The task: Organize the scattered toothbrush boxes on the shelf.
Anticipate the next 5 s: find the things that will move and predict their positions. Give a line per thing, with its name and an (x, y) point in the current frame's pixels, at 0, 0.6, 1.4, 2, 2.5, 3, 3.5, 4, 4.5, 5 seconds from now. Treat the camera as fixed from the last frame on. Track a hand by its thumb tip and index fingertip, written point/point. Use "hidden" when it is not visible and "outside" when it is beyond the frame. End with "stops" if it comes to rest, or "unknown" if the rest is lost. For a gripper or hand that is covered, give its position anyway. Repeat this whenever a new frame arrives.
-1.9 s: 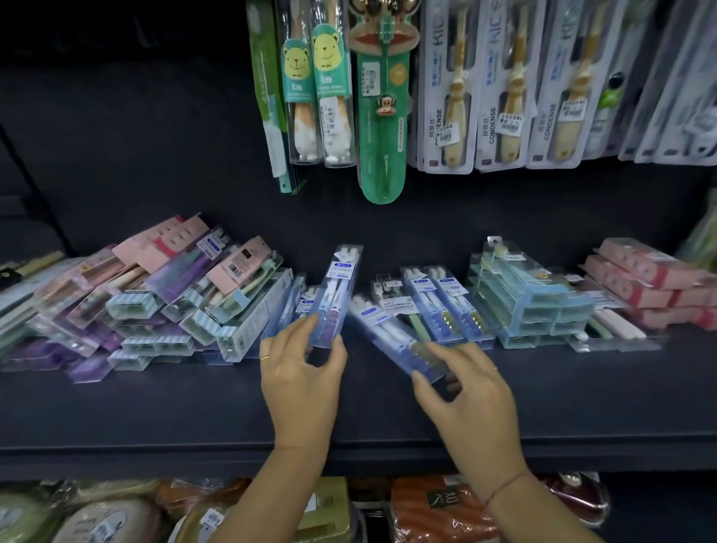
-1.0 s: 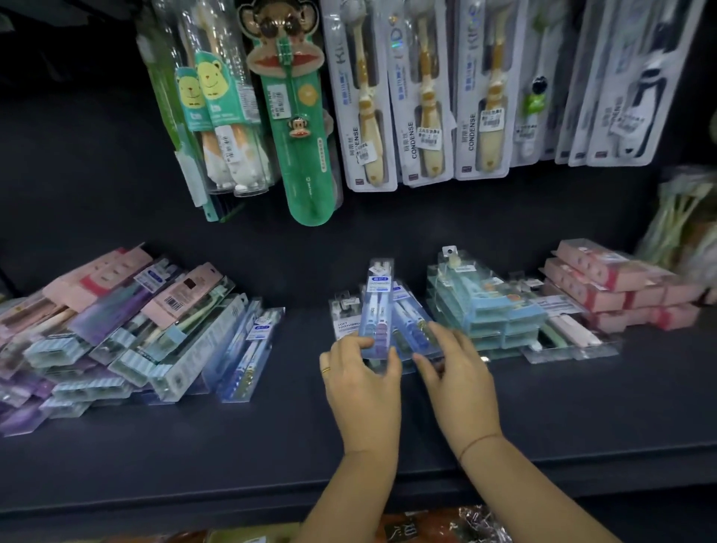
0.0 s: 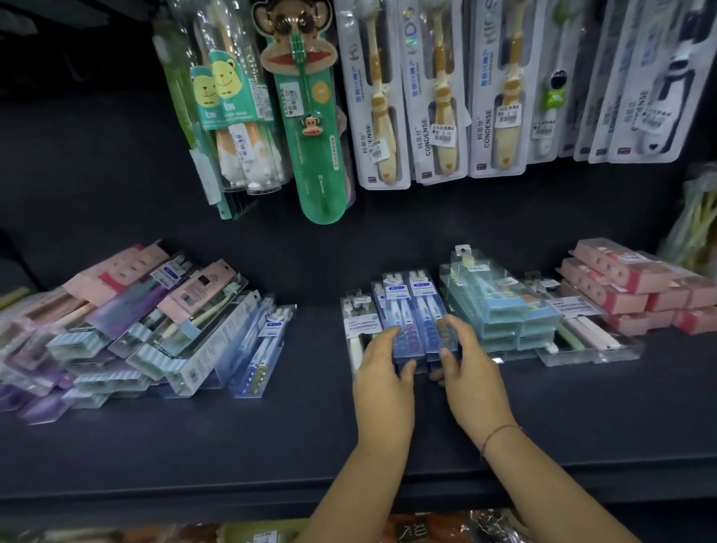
blue twin toothbrush pack: (247, 341) (247, 341) (257, 357) (257, 361) (384, 304) (394, 307) stops
blue twin toothbrush pack: (264, 350) (264, 350) (283, 347) (291, 353) (423, 297) (426, 305) stops
teal toothbrush box: (206, 317) (206, 317) (206, 317) (206, 317) (206, 317) (287, 332) (280, 309) (478, 279) (516, 280) (526, 284)
clear toothbrush pack with striped end: (215, 344) (215, 344) (215, 344) (215, 344) (215, 344) (215, 344) (215, 344) (215, 344) (215, 344) (292, 354)
left hand: (411, 355)/(398, 316) (253, 363)/(237, 352) (254, 377)/(246, 391) (266, 379)/(270, 385) (391, 326)/(394, 337) (358, 326)/(343, 337) (278, 345)/(247, 342) (482, 344)/(446, 304) (460, 324)/(429, 296) (289, 387)/(253, 372)
right hand: (442, 348)/(438, 314) (341, 398)/(333, 364) (267, 362)/(297, 351) (281, 364)/(301, 364) (439, 322)/(440, 311) (448, 317)/(456, 303) (344, 387)/(347, 365) (517, 294)/(504, 277) (535, 279)/(532, 283) (441, 324)/(439, 309)

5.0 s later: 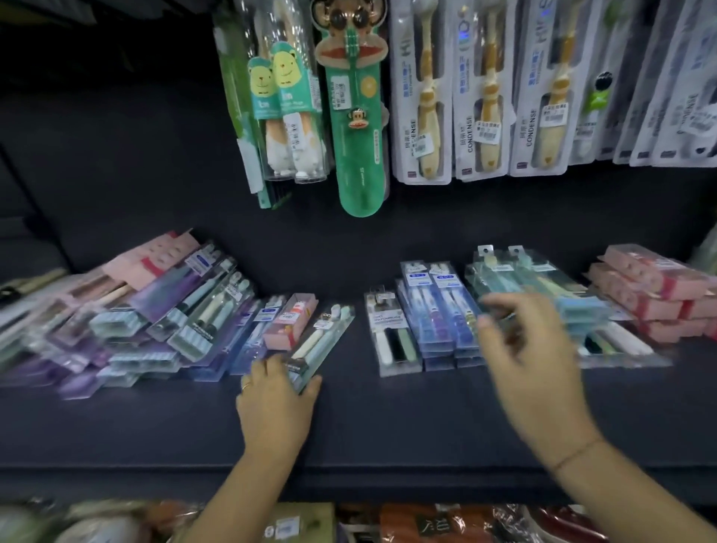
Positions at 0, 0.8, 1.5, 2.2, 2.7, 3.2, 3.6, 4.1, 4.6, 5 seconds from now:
clear toothbrush pack with striped end: (318, 345) (352, 340) (363, 357) (348, 392) (316, 331) (328, 334) stops
pink toothbrush box: (290, 321) (290, 321) (296, 329) (289, 360) (276, 348) (414, 315) outside (708, 275) (704, 271) (704, 271)
left hand: (316, 376)/(280, 360) (367, 373)/(330, 346) (310, 367)/(289, 336) (297, 389)/(290, 353) (277, 358)/(256, 344) (409, 363)/(390, 308) (575, 314)/(549, 269) (572, 309)/(545, 273) (560, 300)/(524, 264) (531, 317)/(495, 282)
right hand: (479, 317)/(478, 302) (403, 401)/(400, 371) (344, 438)/(343, 376) (355, 446)/(352, 397) (311, 355)/(314, 335) (431, 342)/(429, 307) outside outside (612, 273)/(613, 263) (547, 287)/(559, 277)

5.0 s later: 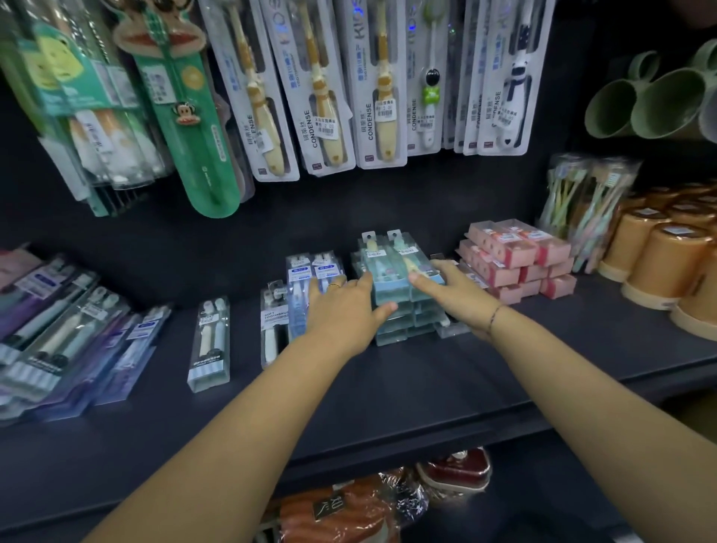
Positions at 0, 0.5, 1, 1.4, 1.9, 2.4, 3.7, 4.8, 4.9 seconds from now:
clear toothbrush pack with striped end: (210, 343) (210, 343) (210, 343) (210, 343) (210, 343) (210, 343) (210, 343) (184, 341) (163, 350)
blue twin toothbrush pack: (134, 353) (134, 353) (134, 353) (136, 371) (190, 403) (323, 280) stops
clear toothbrush pack with striped end: (65, 344) (65, 344) (65, 344) (65, 344) (65, 344) (65, 344) (76, 319) (104, 348) (95, 339)
left hand: (394, 300)/(367, 270) (167, 332)/(151, 322) (74, 386)/(54, 368) (62, 390)/(42, 368) (102, 388)/(107, 379) (307, 329)/(278, 290) (7, 375)/outside (82, 372)/(86, 370) (80, 364)/(85, 359)
right hand: (407, 270)/(424, 258) (260, 329)/(264, 293) (114, 397)/(132, 343) (99, 440)/(105, 384) (196, 432)/(204, 399) (323, 297)/(335, 282) (21, 343)/(52, 353) (182, 378)/(194, 348) (153, 393)/(171, 356)

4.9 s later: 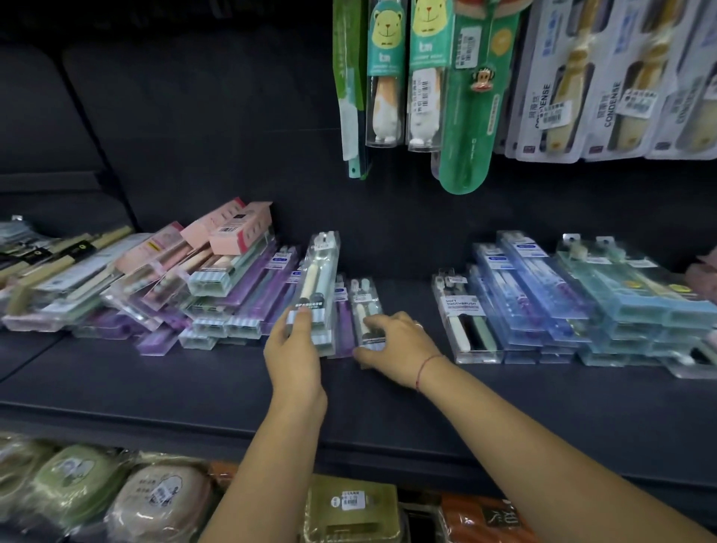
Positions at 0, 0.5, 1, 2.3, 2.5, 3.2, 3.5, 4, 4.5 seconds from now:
clear toothbrush pack with striped end: (367, 312) (403, 318) (412, 320) (408, 302) (409, 306) (409, 306) (417, 314) (418, 309) (410, 309)
clear toothbrush pack with striped end: (316, 289) (372, 309) (383, 307) (378, 313) (376, 313) (378, 309) (383, 310) (388, 319) (382, 311)
clear toothbrush pack with striped end: (324, 317) (348, 309) (358, 324) (347, 314) (347, 314) (346, 320) (353, 318) (360, 317) (349, 297)
purple twin toothbrush pack: (343, 317) (343, 317) (343, 317) (324, 305) (320, 308) (305, 320) (324, 315) (331, 307) (314, 301)
left hand: (309, 308)/(304, 304) (355, 314)/(338, 304) (383, 365)/(352, 309) (317, 350)/(313, 307) (312, 355)/(315, 317) (307, 345)/(285, 337) (337, 340)/(319, 330) (369, 358)/(354, 325) (374, 356)/(372, 333)
right hand: (355, 350)/(363, 319) (375, 359)/(387, 332) (394, 359)/(399, 309) (373, 350)/(367, 326) (373, 350)/(367, 326) (342, 344)/(337, 321) (350, 358)/(349, 321) (381, 358)/(391, 315) (398, 360)/(399, 323)

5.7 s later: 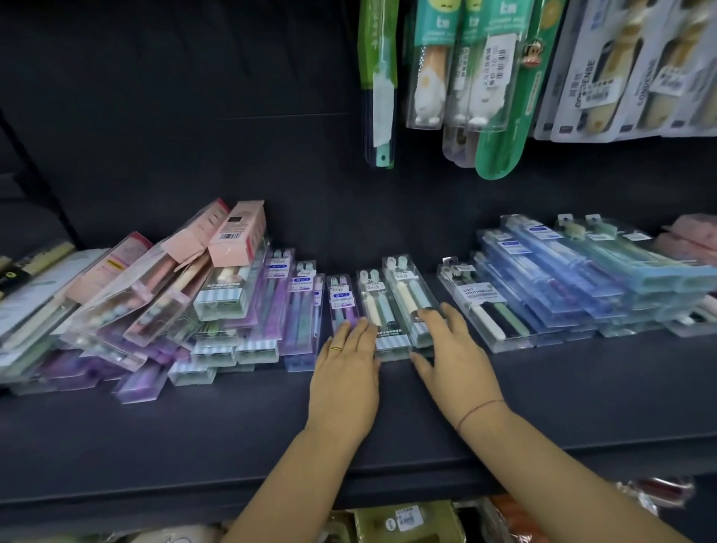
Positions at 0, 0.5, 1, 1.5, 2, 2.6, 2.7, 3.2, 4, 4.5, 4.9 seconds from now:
blue twin toothbrush pack: hidden hidden hidden (331, 319) (336, 318) (342, 332) (342, 333) (341, 329) (372, 397) (514, 305) (539, 273)
clear toothbrush pack with striped end: (412, 299) (416, 296) (436, 296) stops
purple twin toothbrush pack: (299, 308) (299, 308) (302, 300) (307, 305) (312, 301) (308, 315) (308, 316) (310, 323) (319, 326) stops
left hand: (373, 346)/(370, 307) (337, 367)/(324, 326) (281, 358)/(277, 329) (316, 361)/(303, 328) (330, 382)/(323, 326) (311, 401)/(320, 355) (315, 408)/(324, 364) (312, 377)/(314, 340) (326, 367)/(328, 352) (437, 364)/(400, 325) (553, 269)/(510, 261)
right hand: (412, 349)/(414, 314) (382, 364)/(380, 305) (286, 350)/(292, 310) (329, 340)/(335, 305) (333, 360)/(339, 322) (358, 413)/(360, 359) (363, 406)/(369, 353) (351, 372)/(362, 328) (354, 462)/(391, 423) (539, 364)/(559, 329) (546, 295)/(575, 263)

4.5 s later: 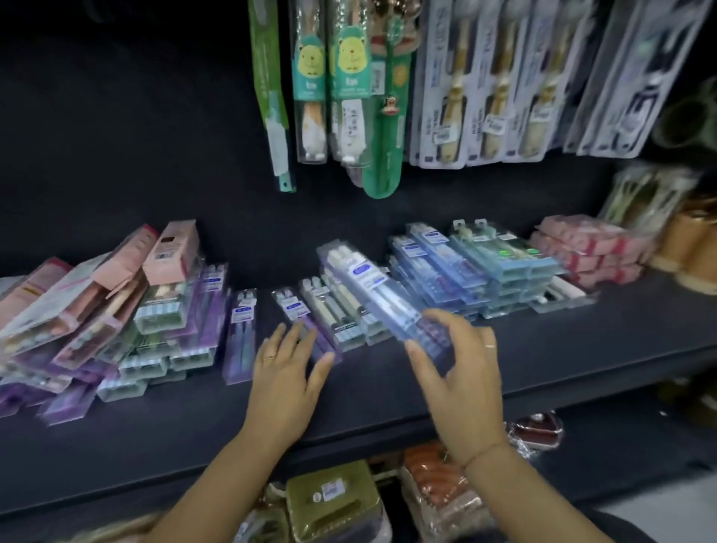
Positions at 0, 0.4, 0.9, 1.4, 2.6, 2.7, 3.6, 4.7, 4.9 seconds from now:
blue twin toothbrush pack: (384, 300) (417, 274) (421, 261) (426, 257) (420, 253) stops
purple twin toothbrush pack: (304, 321) (304, 321) (304, 321) (304, 321) (244, 295) (253, 318) stops
purple twin toothbrush pack: (241, 336) (241, 336) (241, 336) (241, 336) (186, 295) (177, 299) stops
pink toothbrush box: (171, 252) (171, 252) (171, 252) (171, 252) (171, 252) (171, 252) (171, 252) (271, 291) (321, 327)
clear toothbrush pack with striped end: (166, 301) (166, 301) (166, 301) (166, 301) (174, 301) (175, 301) (204, 309) (190, 299) (218, 305)
left hand: (333, 352)/(316, 324) (429, 269)/(404, 263) (433, 260)/(407, 259) (429, 254)/(407, 258) (187, 316)/(155, 289) (191, 314)/(162, 287) (216, 330)/(198, 317) (203, 338)/(178, 331) (227, 345)/(205, 338)
right hand: (408, 343)/(419, 315) (424, 290)/(443, 263) (458, 281)/(467, 252) (468, 274)/(466, 252) (224, 320)/(230, 303) (204, 318)/(215, 307) (243, 290)/(263, 273) (289, 308)/(287, 284) (353, 352)/(341, 309)

